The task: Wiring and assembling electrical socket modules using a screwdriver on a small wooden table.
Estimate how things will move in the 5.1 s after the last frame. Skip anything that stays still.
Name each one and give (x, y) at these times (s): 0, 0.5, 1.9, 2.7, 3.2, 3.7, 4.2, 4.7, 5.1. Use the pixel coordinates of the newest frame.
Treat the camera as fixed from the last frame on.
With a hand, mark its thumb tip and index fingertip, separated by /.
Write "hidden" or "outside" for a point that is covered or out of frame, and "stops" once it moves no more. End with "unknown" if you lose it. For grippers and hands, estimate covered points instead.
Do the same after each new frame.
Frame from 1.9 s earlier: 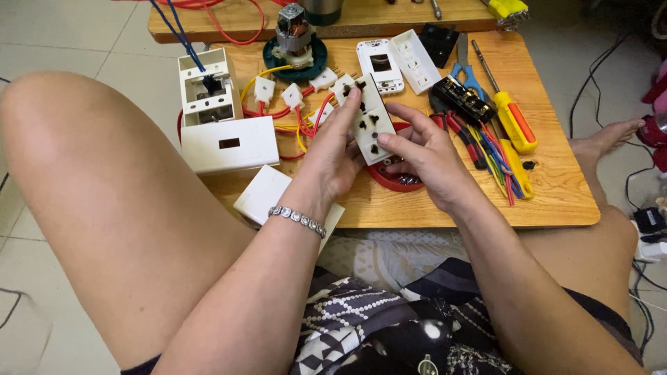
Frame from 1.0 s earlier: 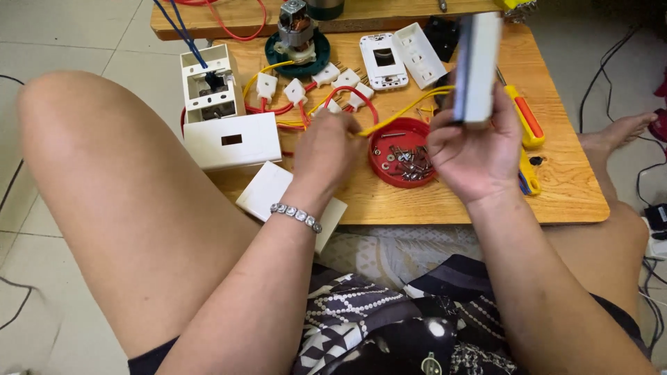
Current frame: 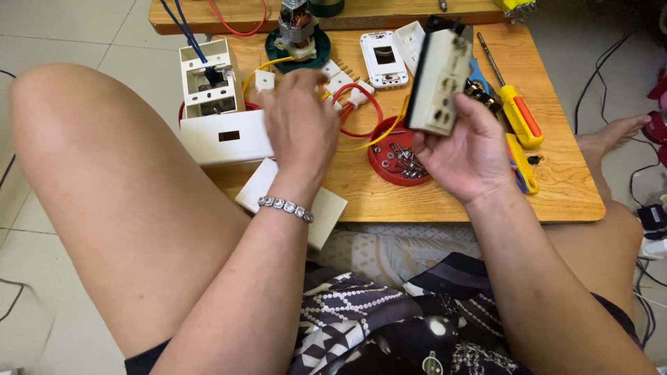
white socket block with black base: (439, 81) (380, 95) (314, 72) (354, 80) (354, 80) (354, 80) (354, 80) (354, 80) (360, 78)
yellow wire: (377, 138) (300, 126) (300, 126) (289, 120) (352, 128) (250, 74) (250, 74) (349, 118) (323, 114)
left hand: (322, 106)/(326, 84) (390, 113)/(370, 108) (344, 124)/(314, 77) (348, 130)/(342, 126) (337, 121)/(313, 99) (352, 104)/(318, 76) (352, 117)/(313, 90) (331, 85)/(310, 65) (296, 66)/(273, 64)
right hand: (464, 93)/(441, 89) (398, 114)/(394, 94) (449, 142)/(443, 120) (440, 122)/(434, 109) (402, 138)/(394, 123) (400, 138)/(392, 131) (396, 146)/(385, 133) stops

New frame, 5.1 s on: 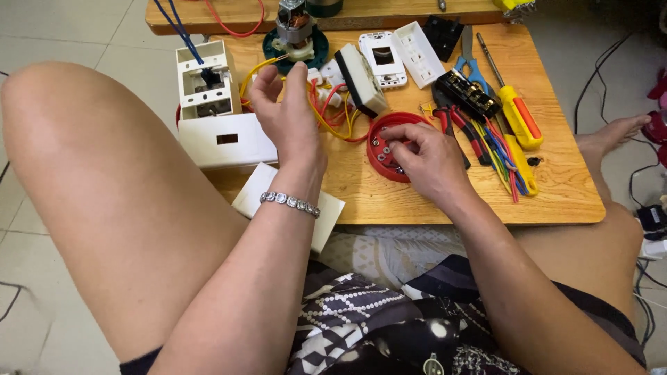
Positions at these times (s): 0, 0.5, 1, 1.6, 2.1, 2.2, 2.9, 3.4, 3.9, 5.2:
white socket block with black base: (361, 81) (363, 80) (355, 73) (345, 72) stops
yellow wire: (323, 117) (320, 105) (340, 93) (303, 120) (404, 130) (407, 123) (411, 117) (399, 115) (317, 129) (294, 123)
black knife switch with brass contacts: (467, 95) (467, 95) (467, 95) (467, 95) (467, 95) (467, 95) (467, 95) (467, 95) (464, 89) (364, 107)
left hand: (297, 69)/(274, 66) (301, 64)/(269, 66) (328, 70)/(314, 61) (385, 94)/(386, 62) (400, 142)/(417, 124) (384, 141)/(398, 126) (404, 126)/(407, 120) (397, 122)/(400, 121) (390, 120)/(392, 122) (357, 92)/(359, 103)
right hand: (396, 149)/(386, 139) (396, 146)/(390, 128) (374, 122)/(371, 87) (377, 99)/(369, 92) (447, 88)/(446, 82) (452, 89)/(452, 84) (428, 94)/(434, 91) (428, 93)/(426, 95) (466, 111)/(498, 79) (455, 132)/(448, 123)

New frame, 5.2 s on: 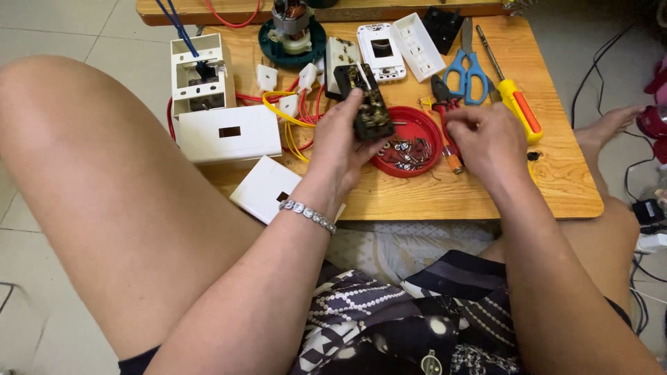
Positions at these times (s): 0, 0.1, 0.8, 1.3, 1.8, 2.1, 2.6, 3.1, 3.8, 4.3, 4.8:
black knife switch with brass contacts: (364, 101) (367, 101) (356, 92) (348, 79) (326, 72) (328, 77) (369, 87) (387, 82) (367, 80) stops
small orange screwdriver: (449, 153) (449, 153) (449, 153) hidden hidden hidden (437, 115) (440, 99) (406, 114) (415, 107) (407, 112)
red round lid with screws: (407, 142) (407, 142) (407, 138) (429, 128) (435, 145) (428, 156) (399, 147) stops
left hand: (355, 86)/(357, 98) (353, 86)/(359, 98) (351, 88)/(349, 91) (336, 80)/(336, 83) (316, 76)/(325, 72) (321, 76)/(328, 72) (377, 95)/(364, 88) (381, 103)/(364, 90) (348, 87)/(344, 81) (347, 88)/(347, 76) (351, 82)/(351, 79)
right hand: (455, 128)/(448, 118) (456, 135)/(453, 121) (448, 148)/(450, 129) (457, 131)/(453, 109) (467, 134)/(466, 110) (464, 149)/(457, 124) (434, 128)/(434, 114) (446, 119)/(440, 107) (421, 127)/(413, 115) (428, 122)/(420, 107) (422, 124)/(412, 111)

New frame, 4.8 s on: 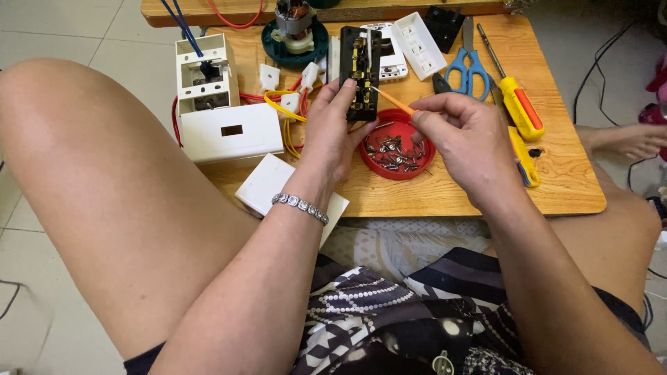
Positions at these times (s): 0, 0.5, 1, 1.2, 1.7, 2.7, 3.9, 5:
black knife switch with brass contacts: (360, 74) (369, 69) (369, 69) (371, 68) (383, 62) (382, 61) (379, 62) (374, 65)
small orange screwdriver: (402, 106) (398, 107) (398, 107) (400, 107) (408, 120) (405, 114) stops
left hand: (349, 80)/(350, 77) (357, 78)/(356, 77) (359, 78)/(362, 75) (359, 79)/(364, 73) (362, 79)/(372, 75) (358, 79)/(368, 76) (356, 80)/(367, 78) (348, 72)/(358, 74)
right hand: (420, 121)/(410, 108) (416, 123)/(409, 109) (418, 122)/(409, 109) (419, 120)/(411, 109) (422, 121)/(399, 112) (424, 117)/(410, 113) (412, 137)/(409, 110) (419, 125)/(414, 110)

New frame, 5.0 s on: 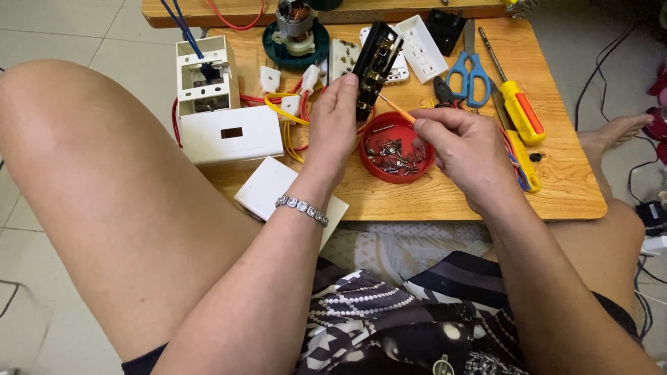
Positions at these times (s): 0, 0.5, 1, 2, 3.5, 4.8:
small orange screwdriver: (406, 116) (422, 133) (415, 120) (408, 131) (396, 120) (400, 126)
left hand: (349, 76)/(359, 77) (359, 75)/(371, 74) (359, 78)/(368, 80) (368, 104)/(367, 81) (362, 108)/(361, 82) (362, 110)/(363, 81)
right hand: (420, 128)/(415, 113) (429, 125)/(416, 126) (419, 133)/(415, 114) (417, 127)/(408, 126) (407, 137)/(390, 147) (405, 150)/(401, 125)

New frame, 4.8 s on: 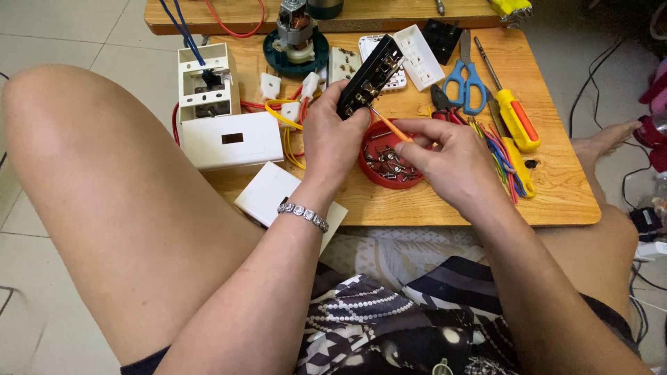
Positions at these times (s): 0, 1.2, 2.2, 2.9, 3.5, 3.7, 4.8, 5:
black knife switch with brass contacts: (370, 77) (387, 73) (412, 87) (385, 87) (416, 112) (419, 130) (409, 129) (405, 137)
small orange screwdriver: (398, 132) (423, 122) (451, 115) (441, 142) hidden hidden hidden hidden
left hand: (361, 117)/(362, 88) (379, 110)/(378, 82) (416, 130)/(402, 94) (399, 108)/(381, 97) (427, 144)/(408, 121) (377, 133)/(359, 115) (346, 148)/(347, 147) (353, 140)/(355, 138)
right hand: (403, 156)/(400, 131) (413, 142)/(416, 134) (418, 118)/(420, 114) (441, 155)/(444, 132) (439, 125)/(435, 118) (443, 137)/(439, 131) (430, 138)/(431, 127) (434, 136)/(434, 126)

